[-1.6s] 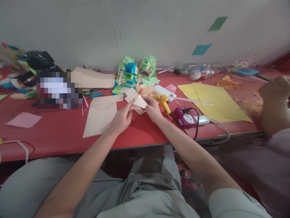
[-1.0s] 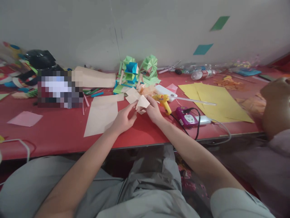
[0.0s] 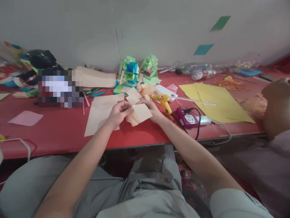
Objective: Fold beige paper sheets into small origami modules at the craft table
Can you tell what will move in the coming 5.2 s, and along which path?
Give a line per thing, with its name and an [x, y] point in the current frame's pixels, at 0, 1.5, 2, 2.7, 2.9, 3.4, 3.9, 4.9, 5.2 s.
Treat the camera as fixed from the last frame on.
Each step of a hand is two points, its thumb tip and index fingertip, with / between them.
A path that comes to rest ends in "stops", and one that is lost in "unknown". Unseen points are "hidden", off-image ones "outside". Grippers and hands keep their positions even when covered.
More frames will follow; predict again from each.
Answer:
partly folded beige origami paper: [139, 114] [133, 107] [134, 103] [132, 101] [133, 104] [137, 107] [138, 108] [135, 106] [135, 107]
left hand: [135, 109]/[131, 107] [127, 100]/[126, 102] [128, 101]/[128, 99] [124, 100]/[125, 100] [127, 102]/[125, 100] [133, 108]/[133, 103] [135, 106]/[134, 105] [132, 106]/[130, 104] [132, 107]/[132, 104]
right hand: [137, 109]/[137, 108] [138, 103]/[136, 107] unknown

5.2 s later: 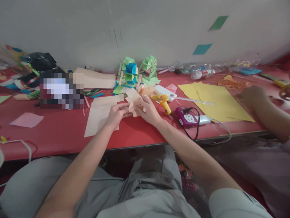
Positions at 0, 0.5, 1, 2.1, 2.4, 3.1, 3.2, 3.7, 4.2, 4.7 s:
left hand: [131, 108]/[132, 105] [135, 109]/[133, 105] [132, 108]/[132, 105] [133, 107]/[132, 105] [134, 107]/[131, 105] [135, 111]/[132, 105] [135, 112]/[132, 105] stops
right hand: [135, 107]/[134, 107] [135, 108]/[135, 107] [133, 110]/[133, 110] [134, 111]/[134, 111] [134, 114]/[134, 115] [133, 111]/[133, 111] [133, 111]/[133, 111] [134, 111]/[134, 111] [134, 111]/[134, 112] [137, 105]/[136, 98]

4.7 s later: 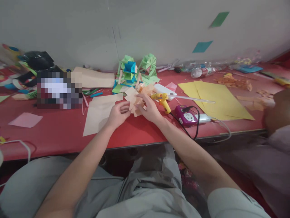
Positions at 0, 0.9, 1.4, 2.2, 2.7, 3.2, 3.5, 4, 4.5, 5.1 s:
left hand: [133, 112]/[131, 103] [130, 109]/[128, 100] [131, 108]/[126, 99] [134, 108]/[131, 106] [134, 109]/[132, 108] [132, 107]/[130, 109] [132, 107]/[128, 108] [134, 109]/[129, 101] [133, 105]/[129, 103] [133, 106]/[129, 103]
right hand: [136, 105]/[135, 97] [136, 102]/[138, 108] [136, 101]/[140, 107] [134, 104]/[135, 105] [137, 100]/[141, 107] [138, 98]/[142, 106] [138, 98]/[142, 106] [136, 100]/[138, 105] stops

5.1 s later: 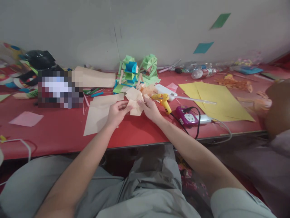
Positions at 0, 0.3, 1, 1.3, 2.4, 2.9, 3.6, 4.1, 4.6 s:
right hand: [138, 100]/[139, 105] [139, 99]/[141, 107] [134, 106]/[138, 108] [133, 106]/[137, 108] [136, 101]/[139, 104] [133, 105]/[136, 99] [136, 105]/[132, 101] [136, 104]/[138, 100] [135, 106]/[136, 105]

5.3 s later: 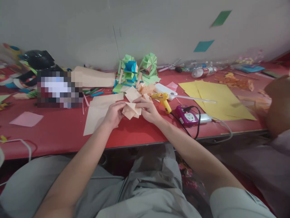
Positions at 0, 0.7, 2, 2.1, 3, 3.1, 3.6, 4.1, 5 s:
right hand: [138, 108]/[133, 111] [136, 105]/[136, 103] [133, 108]/[133, 102] [134, 108]/[132, 102] [135, 110]/[134, 101] [135, 111]/[133, 102] [133, 113]/[132, 106] [133, 106]/[137, 109] [136, 103]/[138, 108]

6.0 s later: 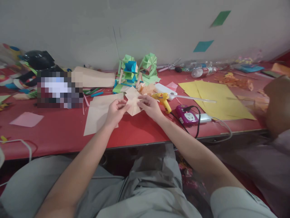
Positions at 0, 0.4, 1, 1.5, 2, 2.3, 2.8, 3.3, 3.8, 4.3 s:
left hand: [132, 104]/[126, 103] [135, 107]/[131, 100] [136, 108]/[133, 106] [136, 107]/[132, 108] [134, 107]/[127, 102] [134, 106]/[129, 104] [129, 105]/[128, 102] [133, 104]/[132, 104] [135, 107]/[130, 107] [136, 107]/[133, 107]
right hand: [136, 103]/[138, 99] [135, 104]/[136, 99] [135, 102]/[136, 107] [135, 102]/[138, 109] [136, 100]/[141, 108] [138, 98]/[143, 106] [137, 101]/[142, 110] [140, 97]/[145, 107] [141, 97]/[146, 106] [134, 104]/[138, 110]

